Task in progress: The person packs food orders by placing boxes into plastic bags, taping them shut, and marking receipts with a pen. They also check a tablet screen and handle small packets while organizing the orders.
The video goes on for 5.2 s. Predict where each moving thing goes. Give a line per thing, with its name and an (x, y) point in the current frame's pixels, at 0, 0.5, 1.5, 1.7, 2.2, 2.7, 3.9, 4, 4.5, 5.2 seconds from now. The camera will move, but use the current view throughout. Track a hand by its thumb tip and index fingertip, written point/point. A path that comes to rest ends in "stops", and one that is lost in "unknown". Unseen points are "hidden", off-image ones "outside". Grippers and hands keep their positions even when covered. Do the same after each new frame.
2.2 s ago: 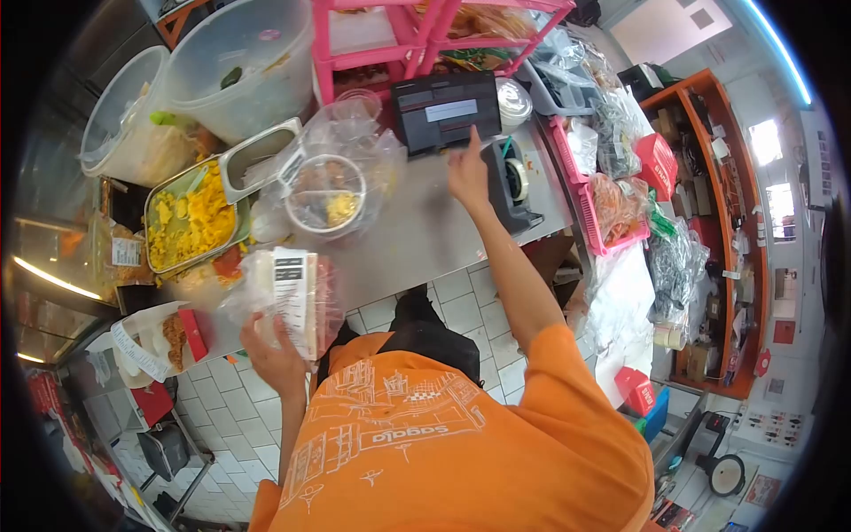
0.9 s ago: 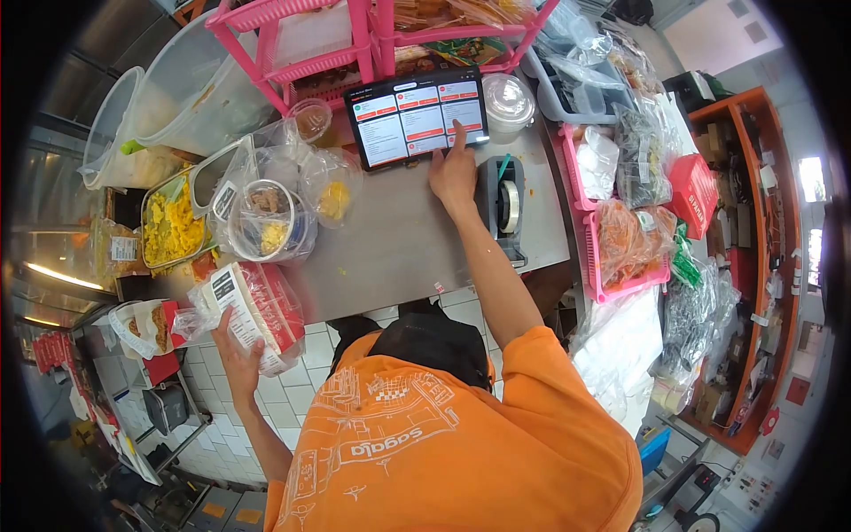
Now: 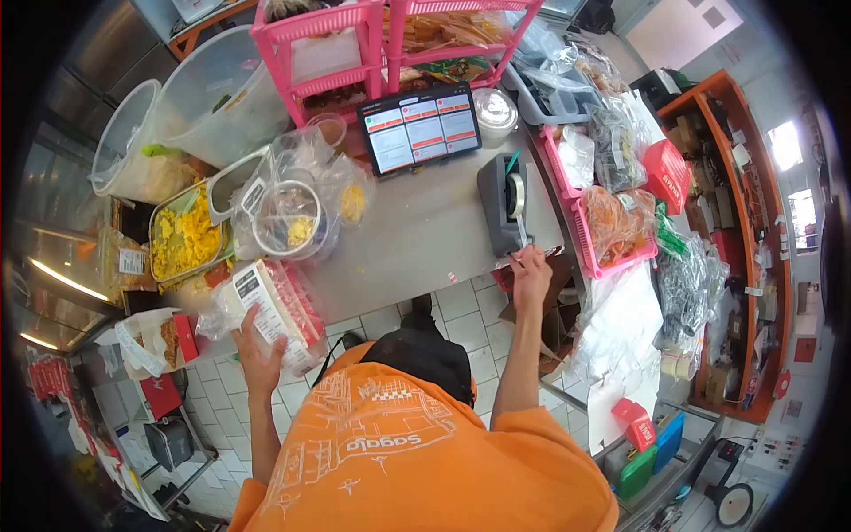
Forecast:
bagged food box with receipt: (271, 314) (267, 314) (269, 316) (272, 316) (268, 318) (272, 314) (652, 332) (662, 324) (657, 318) (657, 318)
left hand: (286, 336)/(256, 307) (294, 352)/(259, 309) (295, 354)/(252, 309) (295, 353)/(253, 309) (294, 354)/(249, 312) (295, 359)/(253, 316) (424, 372)/(419, 357) (417, 372)/(415, 365) (397, 431)/(393, 432) (353, 416)/(350, 417)
right hand: (525, 244)/(512, 248) (353, 312)/(352, 319) (518, 212)/(521, 227) (513, 233)/(515, 229) (352, 317)/(364, 322) (298, 319)/(319, 331) (659, 358)/(656, 346) (670, 338)/(661, 326) (453, 285)/(461, 243) (438, 159)/(465, 141)

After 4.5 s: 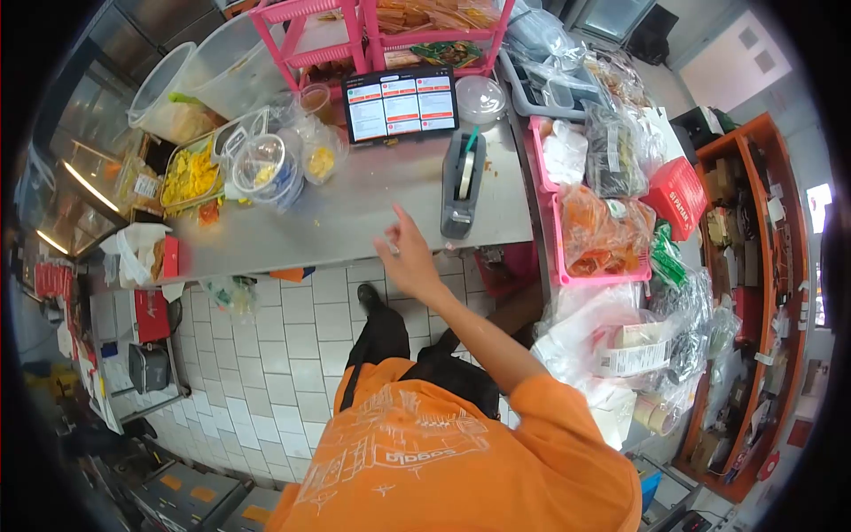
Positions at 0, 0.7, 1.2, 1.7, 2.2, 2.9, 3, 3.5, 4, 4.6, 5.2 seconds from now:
red and white chicken box: (160, 255) (160, 255) (160, 255) (155, 260) (187, 249) (236, 245) stops
red and white chicken box: (126, 259) (126, 259) (126, 259) (131, 269) (155, 260) (186, 255) stops
long paper receipt: (130, 258) (130, 258) (130, 258) (133, 255) (156, 240) (184, 227) (191, 223) (353, 218) (372, 216) (361, 199) (358, 193)
left hand: (332, 398)/(330, 398) (298, 372)/(297, 373) (302, 391)/(300, 385) (121, 279)/(123, 280) (133, 266)/(139, 261) (186, 233)/(175, 223) (190, 227)/(179, 219) (358, 265)/(363, 219) (377, 232)/(364, 191) (373, 250)/(360, 193) (372, 234)/(354, 187)
right hand: (377, 243)/(397, 207) (408, 133)/(438, 119) (276, 281)/(280, 281) (164, 266)/(183, 248) (198, 262)/(210, 247) (272, 269)/(289, 257) (292, 282)/(307, 271) (366, 268)/(374, 254) (393, 266)/(399, 278) (459, 183)/(499, 169) (467, 169)/(502, 162)

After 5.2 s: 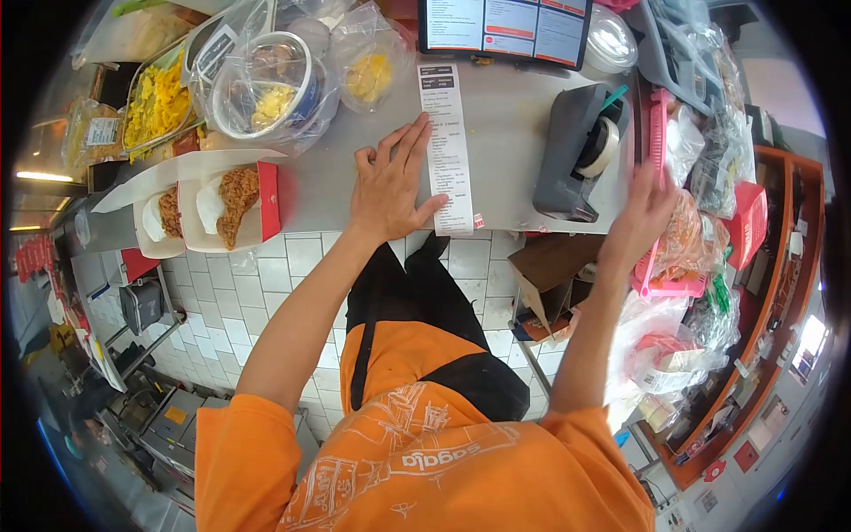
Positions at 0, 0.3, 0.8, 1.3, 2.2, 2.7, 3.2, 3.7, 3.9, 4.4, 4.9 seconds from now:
gray tape dispenser: (578, 152) (578, 142) (527, 158) (516, 148) stops
teal pen: (613, 97) (613, 97) (613, 97) (613, 97) (613, 97) (613, 97) (613, 97) (613, 97) (613, 97) (649, 155) (453, 211)
green sauce packet: hidden hidden hidden hidden outside hidden (217, 194) stops
green sauce packet: hidden hidden hidden hidden hidden hidden (281, 177) (186, 234) (163, 251) stops
left hand: (447, 202)/(427, 128) (451, 218)/(442, 133) (451, 228)/(440, 134) (445, 209)/(435, 128) (442, 196)/(432, 150) (447, 198)/(428, 170) (439, 181)/(420, 132) (441, 208)/(418, 133) (444, 211)/(426, 129) (441, 216)/(443, 144) (438, 203)/(436, 137)
right hand: (619, 164)/(651, 161) (546, 181)/(592, 175) (484, 200)/(534, 198) (428, 75)/outside outside unknown

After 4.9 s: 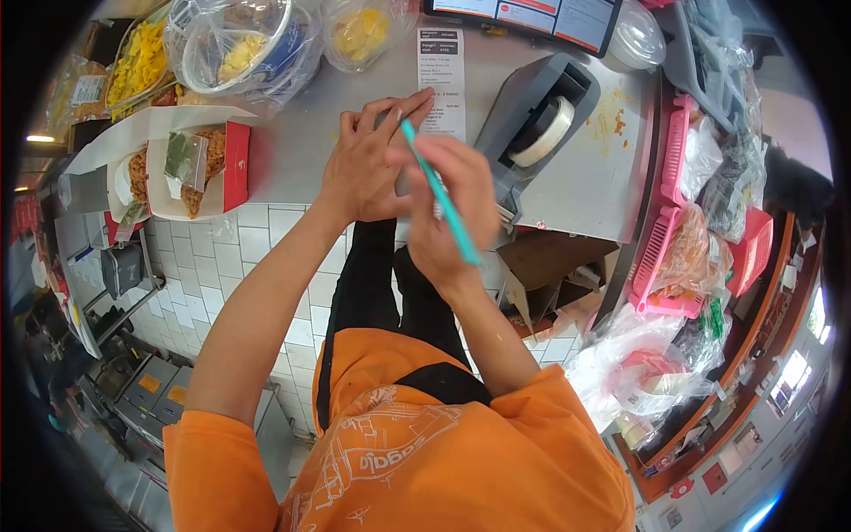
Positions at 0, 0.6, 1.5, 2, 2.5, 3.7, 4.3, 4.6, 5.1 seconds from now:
gray tape dispenser: (535, 130) (535, 130) (535, 130) (535, 130) (535, 130) (523, 129) (517, 133) (509, 125) (507, 123)
long paper receipt: (443, 104) (443, 104) (443, 104) (443, 104) (443, 104) (443, 123) (439, 111) stops
teal pen: (440, 193) (566, 65) stops
left hand: (425, 183)/(431, 105) (423, 192)/(427, 106) (428, 181)/(423, 86) (417, 173)/(411, 96) (423, 184)/(426, 99) (414, 146)/(433, 100) (428, 153)/(439, 113) (425, 153)/(434, 102) (420, 151)/(424, 83)
right hand: (412, 166)/(423, 147) (578, 118)/(647, 107) unknown

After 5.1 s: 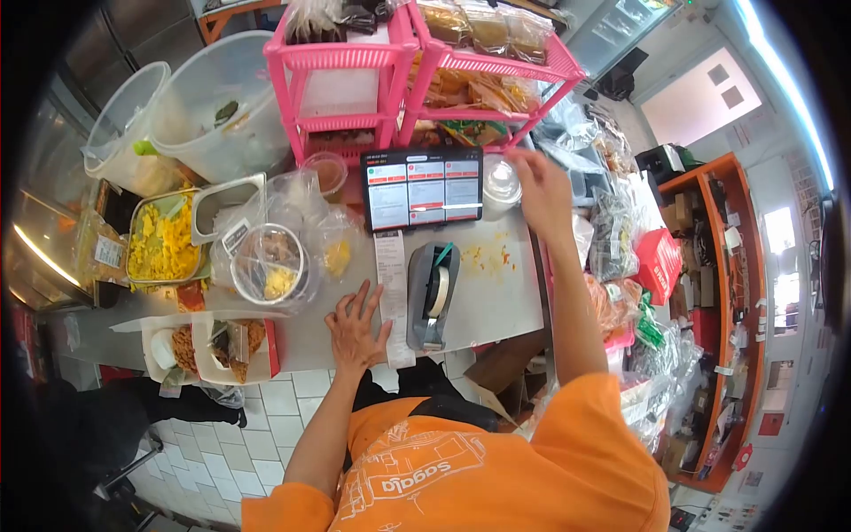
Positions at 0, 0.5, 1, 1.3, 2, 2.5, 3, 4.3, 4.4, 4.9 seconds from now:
red and white chicken box: (239, 348) (239, 348) (239, 348) (239, 348) (239, 348) (272, 340) stops
teal pen: (443, 253) (443, 253) (443, 253) (443, 253) (443, 253) (443, 253) (451, 274) (409, 324) (418, 324) (408, 347)
orange sauce packet: hidden (486, 94) (342, 257) (235, 424) (173, 336) stops
left hand: (388, 324)/(380, 286) (350, 408)/(333, 395) (363, 513)/(353, 514) (225, 424)/(218, 419) (168, 382)/(165, 384) (228, 390)/(226, 387) (388, 329)/(379, 291) (393, 342)/(378, 288) (394, 342)/(380, 289) (397, 366)/(392, 305)
right hand: (524, 163)/(516, 155) (487, 93)/(491, 84) (515, 463)/(464, 505) (176, 410)/(159, 400) (218, 363)/(220, 354) (331, 348)/(335, 339) (463, 285)/(456, 283) (425, 329)/(421, 321) (431, 336)/(427, 328) (427, 354)/(423, 345)

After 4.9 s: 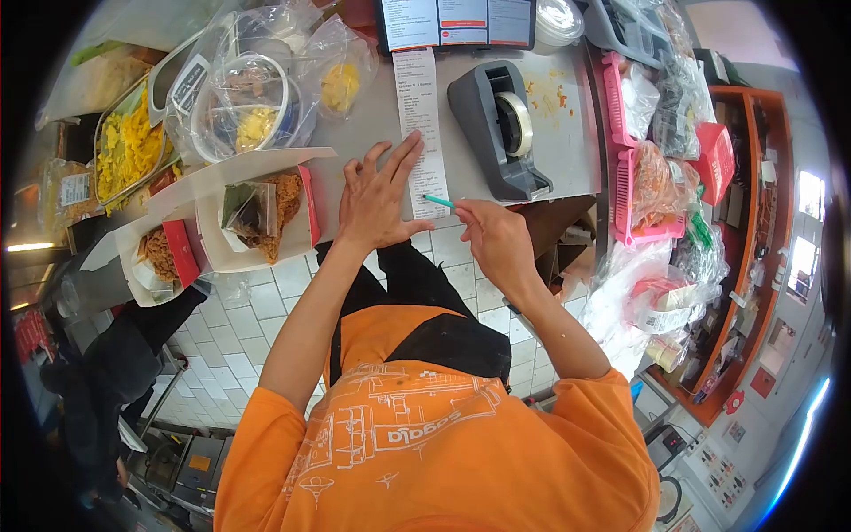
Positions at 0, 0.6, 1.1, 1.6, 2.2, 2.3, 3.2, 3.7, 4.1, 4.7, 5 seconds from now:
gray tape dispenser: (497, 130) (497, 130) (490, 134) (476, 138) stops
red and white chicken box: (257, 217) (257, 217) (257, 217) (257, 217) (249, 246) (273, 224) (265, 239) (271, 236) (281, 210) stops
teal pen: (441, 202) (540, 105) (489, 73) stops
left hand: (428, 229)/(420, 145) (423, 214)/(421, 147) (421, 197)/(420, 147) (201, 271)/(181, 262) (180, 243)/(148, 234) (203, 239)/(179, 216) (221, 266)/(213, 229) (283, 270)/(257, 211) (279, 246)/(289, 205) (313, 250)/(295, 205) (316, 250)/(299, 206)
right hand: (471, 211)/(465, 199) (568, 128)/(566, 113) (486, 191)/(560, 153) (324, 251)/(334, 216) (323, 174)/(341, 131) (321, 164)/(326, 139) (338, 240)/(308, 207) (304, 283)/(290, 223) (331, 246)/(294, 209) (487, 172)/(479, 189) (481, 209)/(475, 219)

